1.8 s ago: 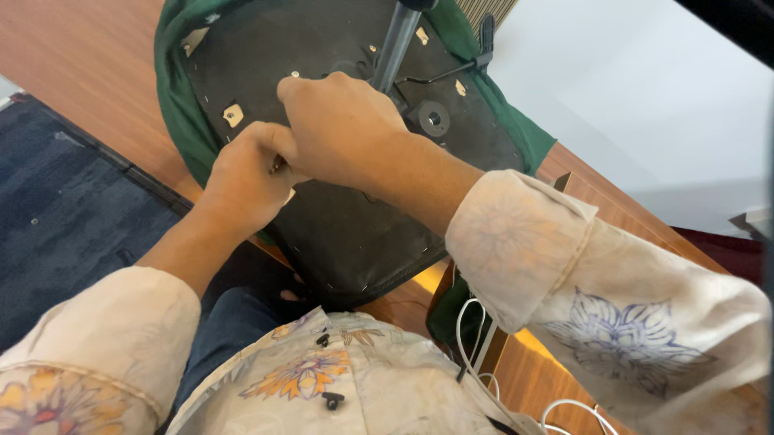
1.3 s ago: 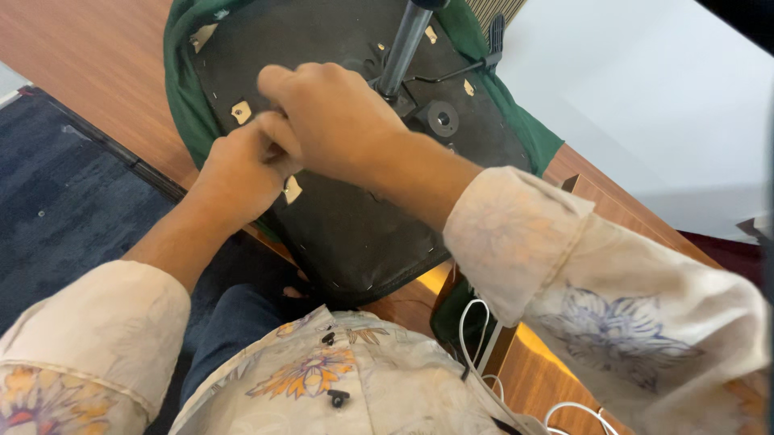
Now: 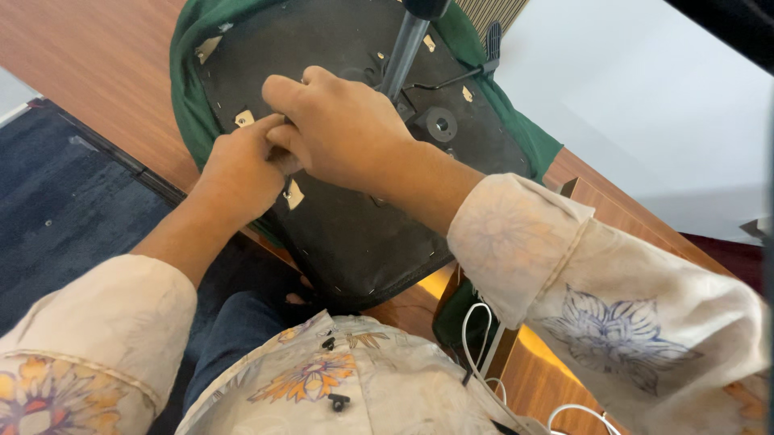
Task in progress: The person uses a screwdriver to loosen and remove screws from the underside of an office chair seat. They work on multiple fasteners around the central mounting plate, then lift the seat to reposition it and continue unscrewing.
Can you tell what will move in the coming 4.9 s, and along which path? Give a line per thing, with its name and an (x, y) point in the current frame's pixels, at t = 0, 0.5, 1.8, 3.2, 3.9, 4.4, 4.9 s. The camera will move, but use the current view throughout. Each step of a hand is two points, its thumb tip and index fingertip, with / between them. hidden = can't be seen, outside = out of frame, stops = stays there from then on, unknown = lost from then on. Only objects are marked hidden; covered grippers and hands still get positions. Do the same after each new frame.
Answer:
left hand: (299, 157)/(293, 144) (306, 164)/(299, 146) (295, 163)/(292, 157) (302, 170)/(297, 153) (300, 161)/(297, 144) (301, 168)/(290, 163) (308, 161)/(297, 150)
right hand: (278, 137)/(288, 109) (289, 156)/(289, 125) (276, 149)/(297, 115) (289, 153)/(288, 121) (280, 153)/(301, 121) (284, 148)/(309, 120) (297, 162)/(290, 127)

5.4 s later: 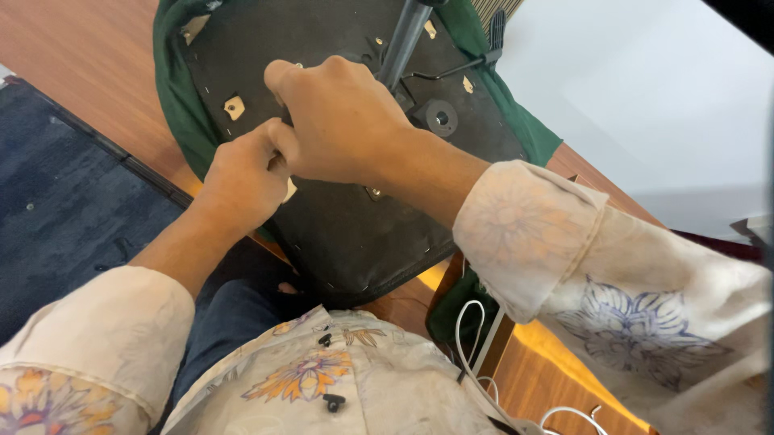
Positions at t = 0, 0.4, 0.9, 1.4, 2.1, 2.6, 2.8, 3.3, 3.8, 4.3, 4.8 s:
black-handled screwdriver: (285, 124) (294, 133) (307, 124) (310, 126) (309, 134) (305, 142) (307, 143) (343, 167) (364, 219) (358, 222) (423, 179)
left hand: (287, 157)/(295, 154) (307, 158)/(299, 146) (309, 158)/(309, 145) (308, 157)/(304, 144) (322, 158)/(304, 148) (309, 165)/(297, 157) (308, 166)/(301, 164) (281, 222)/(278, 194) (274, 195)/(261, 166) (290, 227)/(271, 177) (310, 206)/(294, 164)
right hand: (277, 133)/(299, 108) (307, 158)/(294, 127) (302, 143)/(317, 108) (305, 143)/(310, 109) (303, 159)/(297, 105) (314, 162)/(311, 136) (298, 154)/(316, 131) (365, 165)/(373, 162) (385, 244)/(393, 229) (378, 251)/(382, 236) (452, 175)/(461, 161)

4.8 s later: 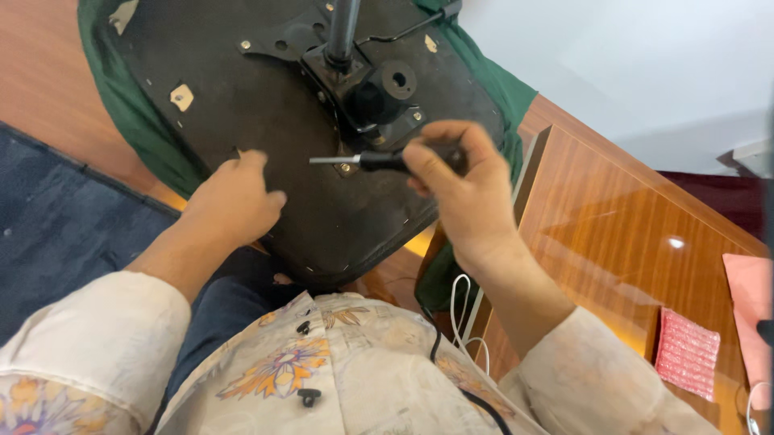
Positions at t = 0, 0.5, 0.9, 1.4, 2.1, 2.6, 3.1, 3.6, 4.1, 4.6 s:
black-handled screwdriver: (385, 160) (514, 111) (522, 115) (514, 104) (484, 69) (474, 59) (456, 92) (448, 95) (455, 74) (440, 53)
left hand: (278, 198)/(256, 155) (425, 77)/outside (474, 56)/outside (440, 41)/(461, 16) (385, 139)/(402, 72) (382, 138)/(400, 74) (400, 114)/(393, 109) (396, 106)/(397, 102) (397, 106)/(391, 100) (400, 106)/(381, 103)
right hand: (413, 152)/(424, 135) (557, 78)/(572, 61) (544, 86)/(552, 76) (548, 77)/(562, 70) (503, 53)/(518, 37) (475, 58)/(495, 22) (460, 85)/(480, 73) (479, 78)/(496, 64) (475, 79)/(502, 40) (460, 59)/(472, 19)

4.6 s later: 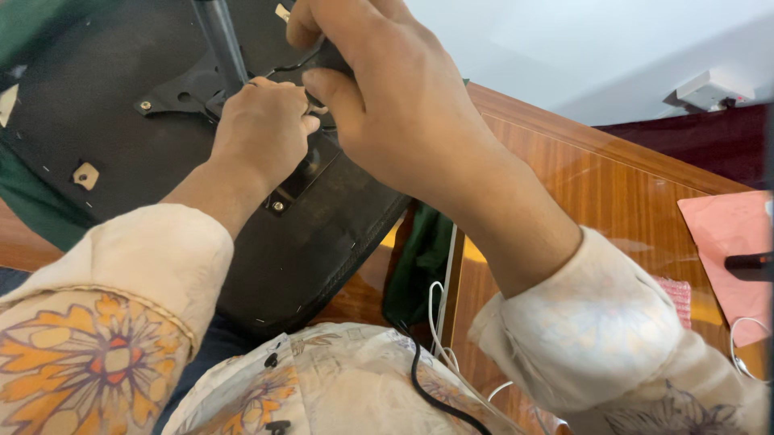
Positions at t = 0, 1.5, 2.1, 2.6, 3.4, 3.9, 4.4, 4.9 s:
black-handled screwdriver: (327, 65) (342, 81) (351, 79) (347, 77) (331, 65) (337, 63) (338, 67) (325, 88)
left hand: (314, 120)/(297, 121) (303, 116)/(305, 105) (300, 119)/(310, 111) (304, 123)/(309, 101) (302, 113)/(307, 111) (302, 114)/(306, 109) (302, 115)/(304, 115) (306, 117)/(304, 115)
right hand: (321, 78)/(314, 38) (342, 78)/(355, 56) (358, 91)/(348, 35) (350, 86)/(343, 43) (329, 75)/(325, 36) (337, 60)/(348, 33) (346, 76)/(337, 34) (327, 96)/(325, 68)

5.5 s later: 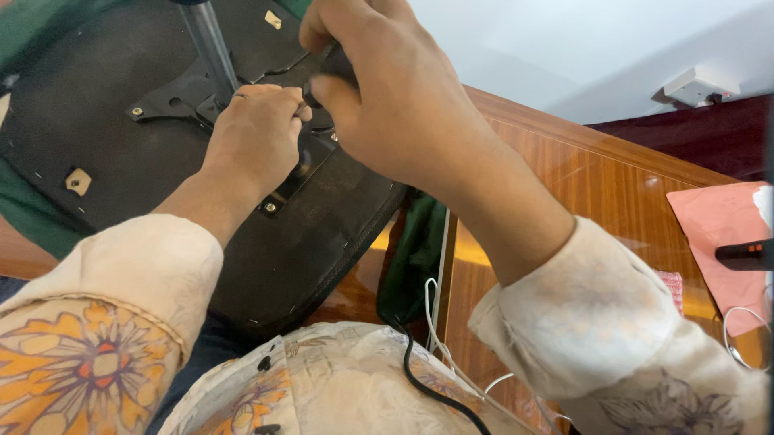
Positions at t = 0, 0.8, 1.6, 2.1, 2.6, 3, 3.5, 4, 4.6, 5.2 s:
black-handled screwdriver: (329, 70) (333, 79) (328, 84) (331, 81) (341, 91) (339, 101) (325, 104) (307, 105) (323, 84) (316, 104)
right hand: (318, 78)/(314, 38) (338, 92)/(331, 47) (320, 96)/(327, 66) (326, 89)/(333, 52) (344, 103)/(346, 63) (350, 107)/(344, 73) (331, 114)/(330, 84) (322, 114)/(301, 73) (313, 87)/(324, 65) (321, 106)/(323, 78)

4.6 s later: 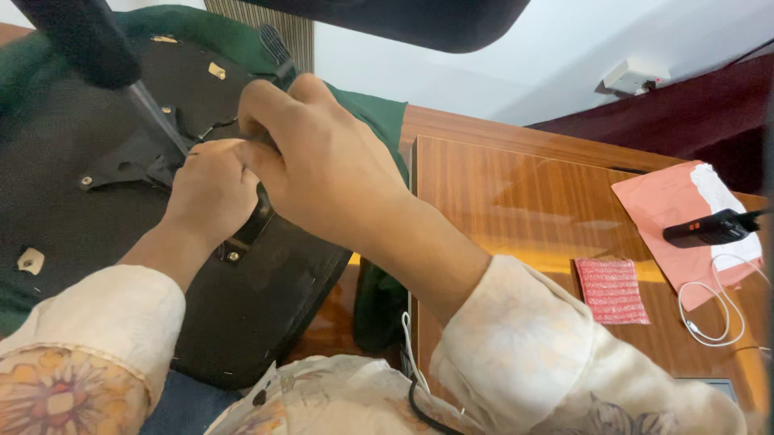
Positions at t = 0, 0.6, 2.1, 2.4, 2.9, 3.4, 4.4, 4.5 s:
black-handled screwdriver: (265, 137) (260, 156) (286, 142) (287, 141) (289, 145) (289, 151) (266, 164) (265, 154)
left hand: (254, 166)/(257, 162) (251, 164)/(257, 163) (257, 167)/(255, 164) (257, 167)/(253, 171) (257, 164)/(258, 159) (254, 169)/(253, 161) (239, 180)/(251, 159) (237, 174)/(249, 148)
right hand: (248, 152)/(256, 129) (258, 169)/(256, 143) (283, 145)/(290, 111) (288, 152)/(296, 127) (293, 160)/(296, 131) (302, 171)/(285, 129) (238, 181)/(253, 149) (245, 175)/(249, 141)

